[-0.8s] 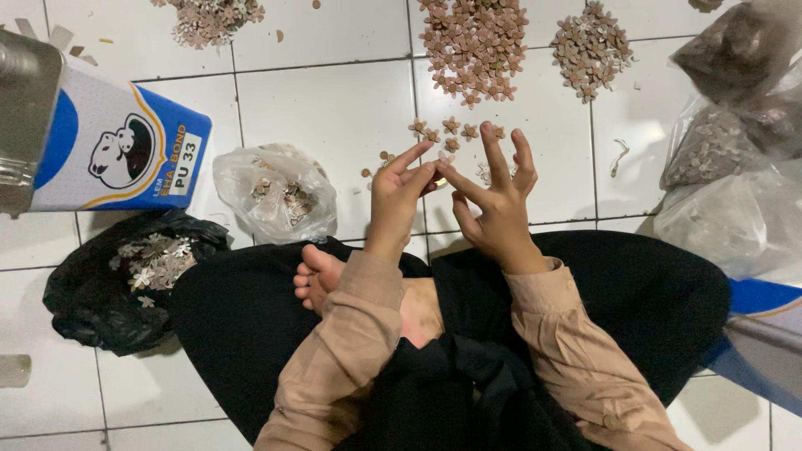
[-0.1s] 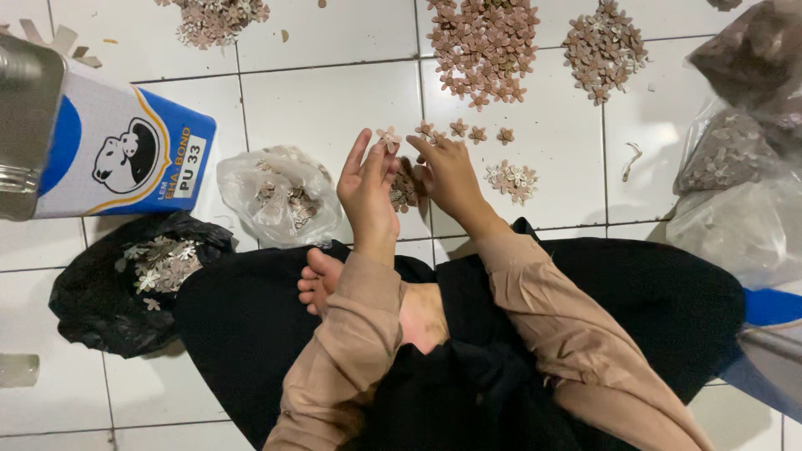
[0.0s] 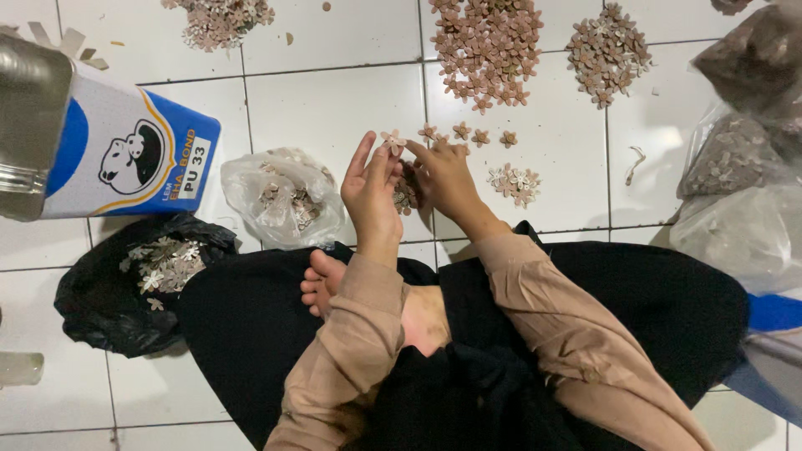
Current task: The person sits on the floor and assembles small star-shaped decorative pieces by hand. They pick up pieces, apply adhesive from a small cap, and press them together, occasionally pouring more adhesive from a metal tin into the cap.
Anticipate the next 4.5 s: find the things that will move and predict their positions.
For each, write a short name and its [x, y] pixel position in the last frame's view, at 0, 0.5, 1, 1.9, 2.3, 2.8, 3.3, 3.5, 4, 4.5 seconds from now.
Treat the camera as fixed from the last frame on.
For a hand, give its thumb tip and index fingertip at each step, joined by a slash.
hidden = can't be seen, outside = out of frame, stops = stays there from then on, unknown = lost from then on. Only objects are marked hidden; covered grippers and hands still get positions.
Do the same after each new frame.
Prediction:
small pink star-shaped piece: [393, 142] [395, 140] [397, 142] [399, 142] [402, 142] [405, 143] [405, 142] [404, 143] [405, 144] [410, 146]
left hand: [382, 152]/[374, 133] [383, 150]/[374, 131] [383, 149]/[378, 130] [386, 149]/[380, 131] [389, 148]/[383, 131] [393, 148]/[387, 129] [394, 148]/[388, 129] [393, 149]/[386, 130] [392, 150]/[386, 131] [399, 153]/[390, 133]
right hand: [418, 171]/[407, 143] [420, 168]/[412, 136] [415, 176]/[408, 150] [415, 172]/[409, 150] [409, 171]/[407, 152] [411, 174]/[409, 158] [417, 171]/[411, 149] [413, 175]/[408, 158] [412, 170]/[410, 143] [439, 145]/[454, 107]

